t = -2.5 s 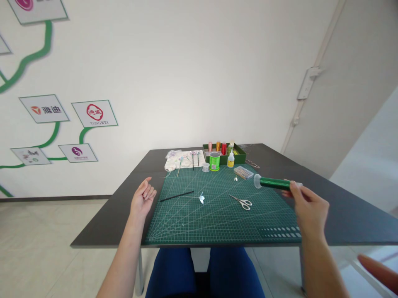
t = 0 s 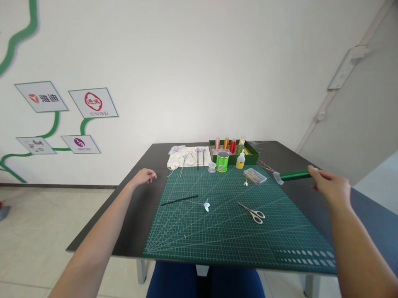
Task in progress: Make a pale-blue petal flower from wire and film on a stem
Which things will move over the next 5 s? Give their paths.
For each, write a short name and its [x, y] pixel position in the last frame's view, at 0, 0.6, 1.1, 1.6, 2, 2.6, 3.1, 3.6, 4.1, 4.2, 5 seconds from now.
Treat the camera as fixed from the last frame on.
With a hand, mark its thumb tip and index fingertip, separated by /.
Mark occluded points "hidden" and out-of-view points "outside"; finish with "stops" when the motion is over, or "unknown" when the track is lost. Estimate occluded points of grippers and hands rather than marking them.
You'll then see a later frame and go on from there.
pale-blue flower on thin wire: [206, 206] [206, 206] [206, 206] [206, 206] [205, 206] [217, 193] stops
pale-blue flower on wooden stick: [183, 165] [183, 165] [185, 157] [194, 162] [196, 163] [210, 210] [204, 215] [204, 223] [201, 214] [199, 214] [197, 213]
left hand: [156, 176]/[155, 179] [172, 162]/[172, 156] [184, 166]/[184, 165] [196, 161]/[196, 165] [198, 164]/[197, 165] [218, 213]/[211, 215] [210, 217]/[204, 221] [197, 172]/[196, 176] [196, 159]/[195, 161] stops

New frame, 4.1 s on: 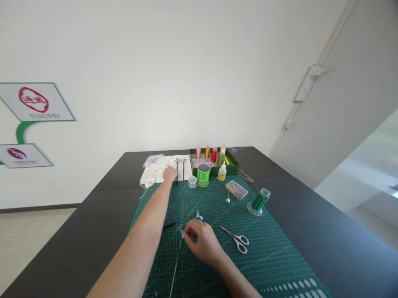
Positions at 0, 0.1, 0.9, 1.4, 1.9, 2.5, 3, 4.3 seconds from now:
purple flower on black stick: [177, 168] [177, 168] [177, 168] [179, 171] [179, 162] [183, 158] [193, 153] [198, 173]
pink looped flower on wooden stick: hidden hidden hidden hidden [176, 154] [179, 148] [183, 148] [189, 161]
left hand: [176, 173]/[175, 174] [176, 172]/[175, 174] [175, 169]/[175, 172] [177, 170]/[178, 171] [181, 162]/[179, 166] [186, 164]/[182, 166] [190, 170]/[185, 174] [194, 183]/[192, 182]
right hand: [185, 233]/[187, 238] [183, 237]/[185, 242] [178, 248]/[180, 252] unknown

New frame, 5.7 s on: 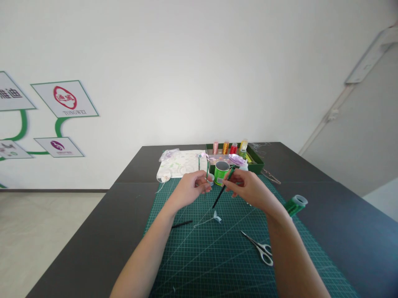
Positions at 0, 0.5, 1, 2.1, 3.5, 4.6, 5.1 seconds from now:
purple flower on black stick: [229, 175] [239, 178] [230, 176] [193, 243] hidden hidden hidden
pink looped flower on wooden stick: [207, 161] [209, 170] [215, 171] hidden [216, 189] [211, 199] [213, 203]
left hand: [211, 185]/[211, 185] [209, 177]/[215, 180] [209, 185]/[211, 189] [206, 200]/[202, 203] [210, 204]/[207, 209] [204, 199]/[208, 193] [196, 167]/[198, 166]
right hand: [221, 182]/[223, 184] [222, 184]/[218, 183] [221, 186]/[218, 187] [182, 249]/[191, 262] [187, 261]/[181, 267] [208, 202]/[206, 202] [212, 202]/[208, 204]

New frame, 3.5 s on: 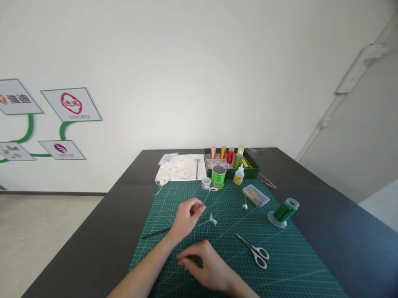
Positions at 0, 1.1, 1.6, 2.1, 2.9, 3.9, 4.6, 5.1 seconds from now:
pink looped flower on wooden stick: [211, 191] [207, 201] [208, 204] [216, 202] [216, 168] [228, 164] [219, 167] [219, 166]
pale-blue flower on black stick: [197, 165] [197, 165] [197, 165] [196, 162] [194, 151] [197, 189] [195, 184] [196, 188]
left hand: [206, 206]/[203, 211] [200, 202]/[204, 196] [194, 171]/[196, 170] [196, 167]/[194, 165] [198, 163]/[199, 167] [189, 201]/[189, 198] [194, 189]/[196, 190] [189, 199]/[188, 199]
right hand: [182, 262]/[176, 268] [204, 204]/[201, 204] [207, 204]/[203, 206] [215, 200]/[210, 201] [213, 170]/[214, 175] [220, 169]/[230, 175] [212, 171]/[213, 175] [212, 172]/[215, 174]

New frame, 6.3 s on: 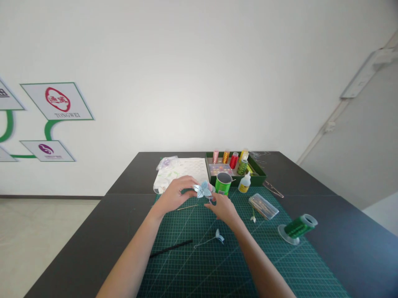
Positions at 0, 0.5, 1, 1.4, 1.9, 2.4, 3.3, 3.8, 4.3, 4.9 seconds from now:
pale-blue flower on thin wire: [219, 237] [219, 237] [219, 237] [219, 237] [219, 235] [232, 183] [220, 196] [210, 213] [214, 200] [213, 202]
pale-blue flower on black stick: [203, 190] [206, 195] [216, 204] [219, 212] [244, 213] [207, 240] [201, 245] [205, 244] hidden hidden
left hand: [201, 192]/[200, 196] [197, 205]/[194, 206] [201, 202]/[198, 202] [204, 216]/[201, 214] [211, 235]/[209, 236] [228, 182]/[224, 184] [218, 194]/[217, 198] [205, 209]/[205, 215] [212, 200]/[211, 203] [211, 203]/[210, 208]
right hand: [207, 203]/[208, 199] [206, 195]/[204, 188] [221, 189]/[216, 188] [223, 201]/[217, 198] [252, 202]/[249, 199] [212, 230]/[204, 227] [206, 233]/[202, 237] [209, 228]/[205, 231] [200, 244]/[199, 259] [236, 214]/[232, 225]

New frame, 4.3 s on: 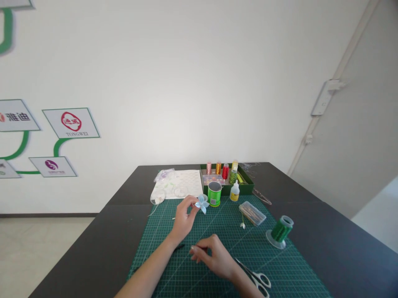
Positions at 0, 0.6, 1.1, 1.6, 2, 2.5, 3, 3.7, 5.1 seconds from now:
green thread spool: [280, 231] [280, 231] [280, 231] [281, 232] [274, 208] [240, 170] [222, 166] [226, 180] [261, 162]
pale-blue flower on thin wire: [201, 204] [200, 205] [204, 196] [210, 181] [215, 176] [204, 167] [218, 179] [196, 165] [180, 158]
left hand: [200, 204]/[200, 208] [199, 206]/[198, 211] [204, 196]/[205, 201] [208, 181]/[211, 185] [213, 177]/[212, 181] [208, 171]/[208, 172] [221, 184]/[220, 185] [201, 170]/[199, 173] [184, 163]/[182, 164]
right hand: [190, 246]/[190, 263] [221, 217]/[219, 228] [274, 211]/[284, 214] [275, 218]/[287, 227] [276, 199]/[284, 209] [254, 164]/[253, 166] [231, 165]/[229, 168] [237, 168]/[233, 172] [275, 158]/[273, 163]

